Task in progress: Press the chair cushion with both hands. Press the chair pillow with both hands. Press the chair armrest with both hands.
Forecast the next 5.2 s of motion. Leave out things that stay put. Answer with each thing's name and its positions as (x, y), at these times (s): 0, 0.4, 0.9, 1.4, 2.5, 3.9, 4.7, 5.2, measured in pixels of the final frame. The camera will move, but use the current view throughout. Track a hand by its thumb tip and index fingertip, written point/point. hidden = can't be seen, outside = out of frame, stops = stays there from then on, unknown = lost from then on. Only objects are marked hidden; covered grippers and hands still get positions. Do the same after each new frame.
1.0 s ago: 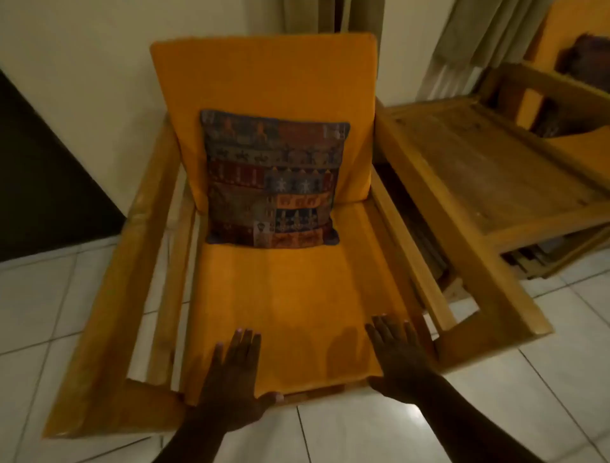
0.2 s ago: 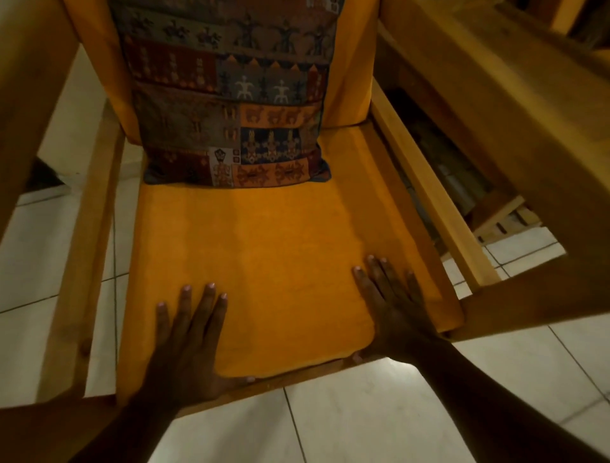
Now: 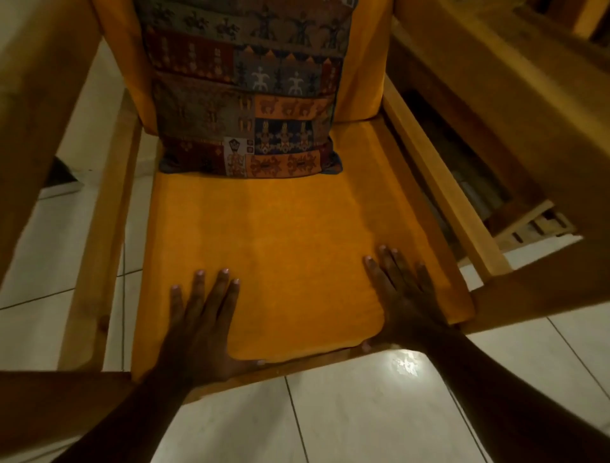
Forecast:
left hand: (262, 368)/(233, 291) (277, 313)/(249, 249) (283, 313)/(254, 237) (267, 291)/(275, 238) outside outside outside outside/(116, 49)
right hand: (357, 346)/(373, 262) (368, 299)/(373, 214) (376, 297)/(378, 211) (373, 270)/(387, 210) unknown

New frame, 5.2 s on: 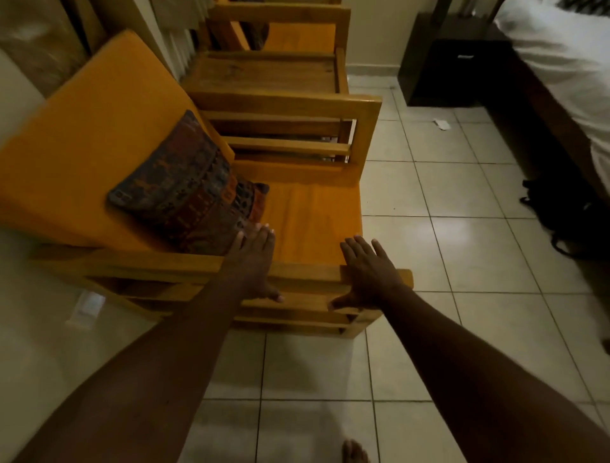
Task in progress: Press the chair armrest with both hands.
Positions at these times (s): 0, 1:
left hand: (287, 297)/(270, 228) (296, 262)/(286, 212)
right hand: (329, 306)/(341, 241) (333, 266)/(339, 220)

